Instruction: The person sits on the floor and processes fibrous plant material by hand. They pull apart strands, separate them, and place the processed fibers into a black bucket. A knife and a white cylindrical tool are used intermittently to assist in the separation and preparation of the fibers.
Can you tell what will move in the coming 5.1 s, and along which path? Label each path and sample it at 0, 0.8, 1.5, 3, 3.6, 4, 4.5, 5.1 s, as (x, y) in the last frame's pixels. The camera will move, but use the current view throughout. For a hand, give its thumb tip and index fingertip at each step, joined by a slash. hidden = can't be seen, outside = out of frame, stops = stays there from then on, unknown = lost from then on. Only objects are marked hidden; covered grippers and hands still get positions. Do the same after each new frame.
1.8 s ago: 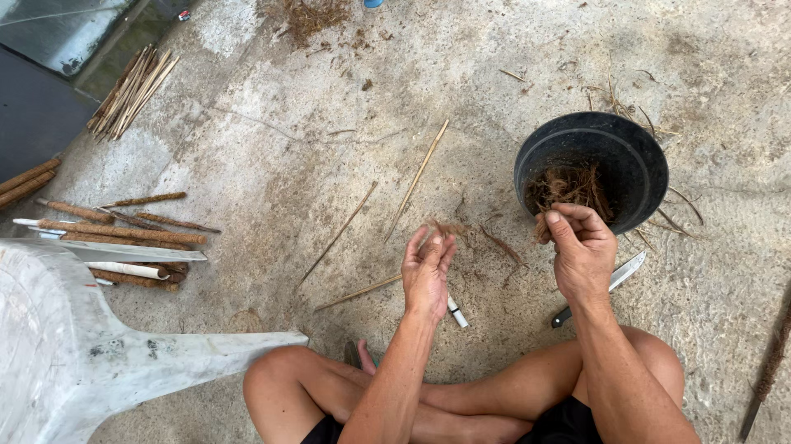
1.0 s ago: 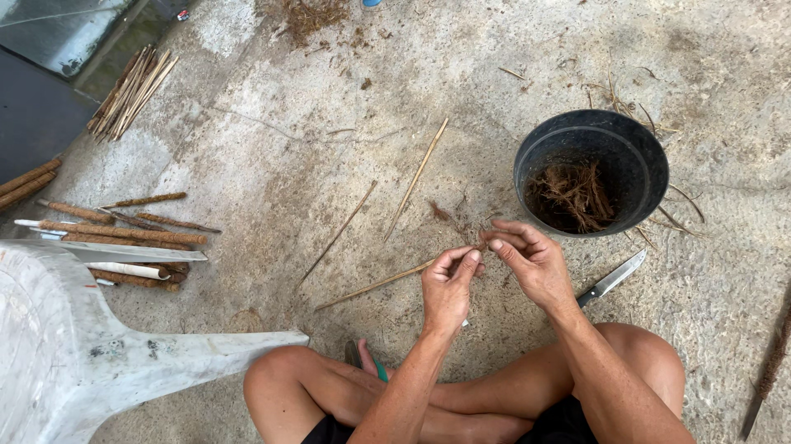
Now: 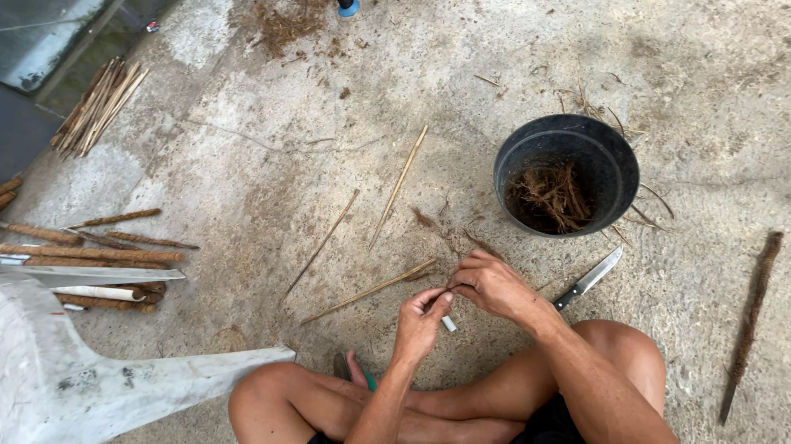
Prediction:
black plastic bucket: (566, 175) (566, 175) (583, 166) stops
thin bamboo stick: (368, 291) (368, 291) (367, 281) (371, 289) (388, 288) (415, 258) (392, 286) (368, 278)
thin brown fiber strand: hidden hidden hidden (591, 151) (540, 187) (492, 225) (461, 242) (591, 133)
left hand: (450, 296)/(452, 292) (421, 283)/(424, 283) (421, 289)/(417, 268) (431, 263)/(427, 247) (470, 261)/(473, 244) (444, 260)/(448, 243) (446, 268)/(432, 250) (380, 272)/(411, 272)
right hand: (455, 294)/(453, 284) (541, 191)/(543, 191) (577, 195)/(588, 207) (592, 189)/(605, 176) (565, 217)/(564, 204) (520, 242)/(517, 227) (495, 254)/(487, 237) (616, 150)/(619, 136)

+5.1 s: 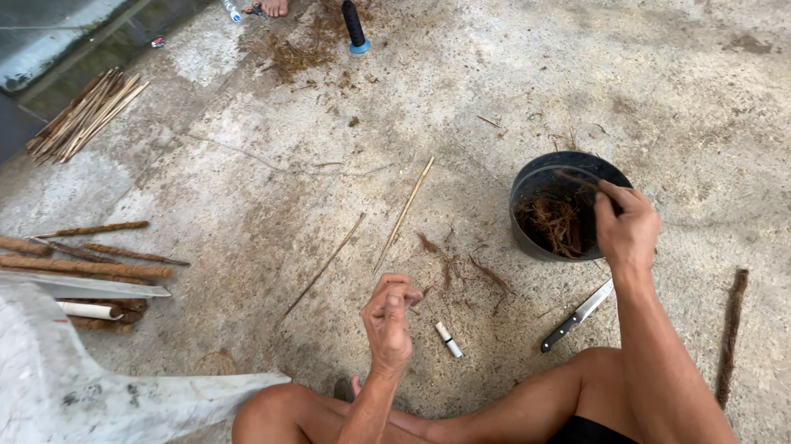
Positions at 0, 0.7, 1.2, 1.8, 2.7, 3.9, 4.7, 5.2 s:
thin bamboo stick: (424, 299) (402, 302) (391, 318) (369, 314) (384, 311) hidden hidden (410, 275)
clump of brown husk fiber: hidden hidden hidden hidden (581, 206) (405, 255) (426, 264) (440, 270)
left hand: (395, 299)/(420, 299) (390, 296)/(416, 308) (379, 315)/(408, 324) (355, 309)/(387, 318) (369, 307)/(401, 317) (414, 277)/(411, 276) unknown
right hand: (601, 196)/(602, 184) (571, 224)/(571, 215) (595, 194)/(598, 187) (584, 219)/(580, 215) (586, 217)/(590, 203) unknown

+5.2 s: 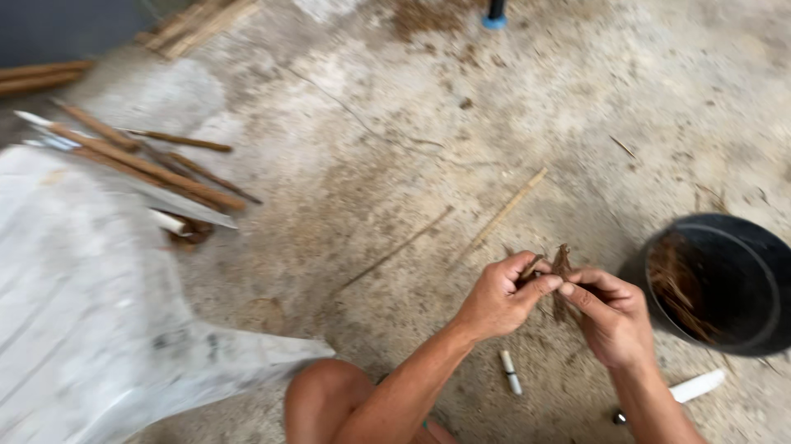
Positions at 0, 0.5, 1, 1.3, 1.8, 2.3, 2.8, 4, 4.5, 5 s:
thin bamboo stick: (529, 269) (543, 271) (550, 279) (550, 282) (531, 252) (469, 277) (505, 240) hidden hidden hidden
clump of brown husk fiber: (561, 274) (573, 279) (578, 280) (583, 279) (567, 273) (679, 263) (672, 264) (605, 306) (598, 311) (592, 307)
strip of brown husk fiber: hidden hidden hidden hidden hidden (474, 221) (551, 242) (524, 268) stops
left hand: (555, 282)/(548, 286) (568, 284)/(563, 281) (569, 291)/(566, 290) (566, 289)/(562, 285) (547, 256)/(538, 255) (467, 218)/(467, 220) (545, 255)/(530, 235) (584, 314)/(590, 311) (590, 325)/(595, 324) (585, 331)/(584, 305)
right hand: (568, 290)/(565, 280) (576, 298)/(580, 284) (579, 304)/(575, 299) (590, 299)/(573, 284) (590, 295)/(581, 286) (685, 286)/(679, 291) (682, 282)/(691, 285) (615, 334)/(625, 319) (605, 330)/(617, 313) (607, 328)/(620, 314)

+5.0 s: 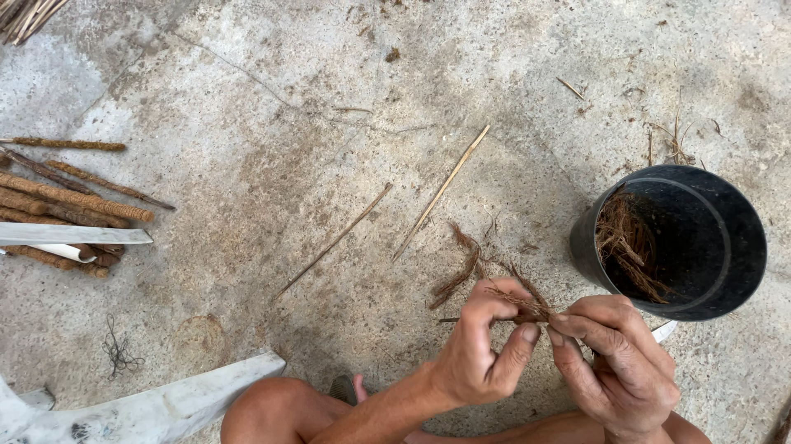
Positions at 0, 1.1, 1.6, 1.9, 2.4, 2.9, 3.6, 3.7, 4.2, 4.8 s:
clump of brown husk fiber: (534, 310) (542, 323) (536, 317) (533, 320) (537, 334) (528, 319) (535, 317) stops
left hand: (530, 336)/(523, 312) (533, 325)/(545, 309) (526, 327)/(542, 303) (522, 327)/(532, 308) (523, 332)/(530, 317) (515, 325)/(530, 310) (516, 320)/(526, 312) (519, 320)/(526, 315) (526, 327)/(525, 315) (525, 328)/(522, 318)
right hand: (552, 331)/(563, 316) (544, 333)/(560, 325) (532, 337)/(546, 327) (530, 343)/(537, 333) (535, 356)/(552, 339) (524, 338)/(538, 331) (533, 328)/(550, 324) (537, 328)/(551, 324) (555, 334)/(569, 326) (542, 332)/(550, 321)

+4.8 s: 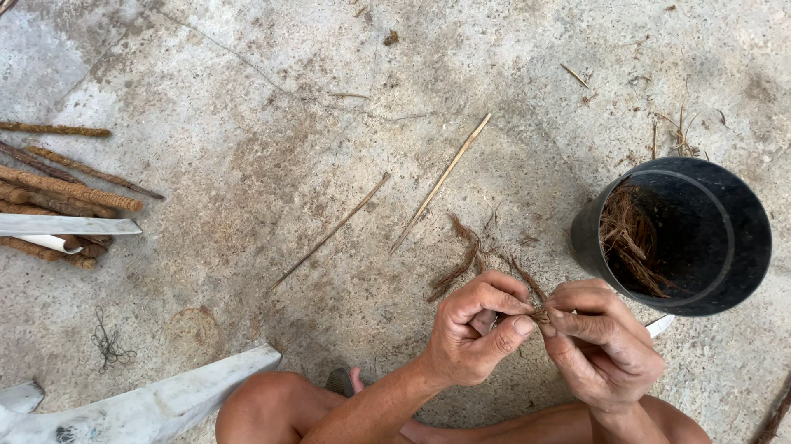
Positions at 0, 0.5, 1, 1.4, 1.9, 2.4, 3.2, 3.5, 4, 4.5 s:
clump of brown husk fiber: (539, 316) (534, 310) (533, 307) (531, 306) (533, 305) (543, 305) (532, 341) (511, 338) (404, 331) (398, 311)
left hand: (527, 326)/(524, 315) (521, 321)/(517, 311) (521, 319)/(520, 310) (519, 323)/(518, 308) (527, 323)/(519, 309) (541, 329)/(532, 323) (526, 364)/(532, 323) (497, 355)/(509, 328) (394, 345)/(398, 319) (391, 324)/(397, 297)
right hand: (544, 329)/(554, 319) (530, 328)/(537, 318) (536, 325)/(536, 316) (535, 326)/(538, 318) (535, 333)/(541, 311) (546, 323)/(557, 315) (514, 344)/(528, 329) (494, 344)/(502, 339) (424, 353)/(411, 348) (451, 285)/(446, 271)

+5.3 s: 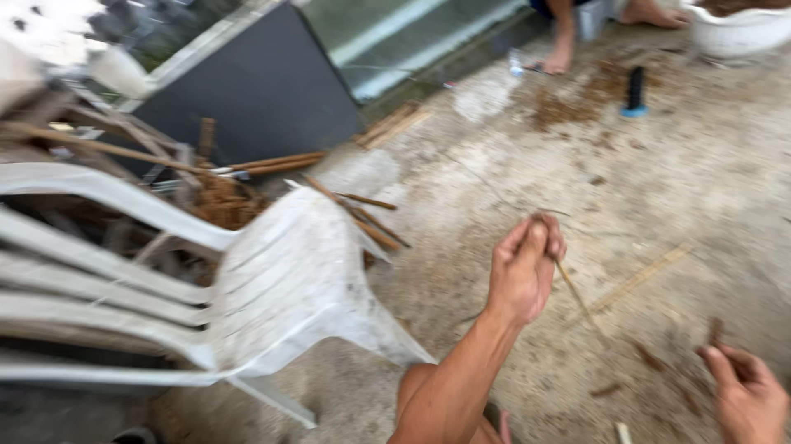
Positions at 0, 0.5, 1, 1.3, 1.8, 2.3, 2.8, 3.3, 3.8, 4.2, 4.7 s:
thin bamboo stick: (573, 289) (471, 199) (539, 245) hidden hidden hidden hidden (613, 401) (572, 381) hidden hidden
clump of brown husk fiber: (541, 222) (374, 126) (501, 164) hidden hidden hidden hidden hidden hidden hidden hidden
strip of brown husk fiber: (716, 335) (726, 344) (738, 355) (746, 362) (779, 381) (761, 376) (747, 377) (744, 364) (750, 377) (739, 366) (716, 317)
left hand: (540, 228)/(553, 228) (363, 126)/(374, 114) (496, 168)/(515, 159) (696, 310)/(706, 307) (756, 369)/(766, 356) (759, 392)/(745, 374) (734, 370)/(730, 371) (674, 334)/(674, 344) (625, 310)/(620, 310) (668, 330)/(654, 325) (672, 325)/(683, 331)

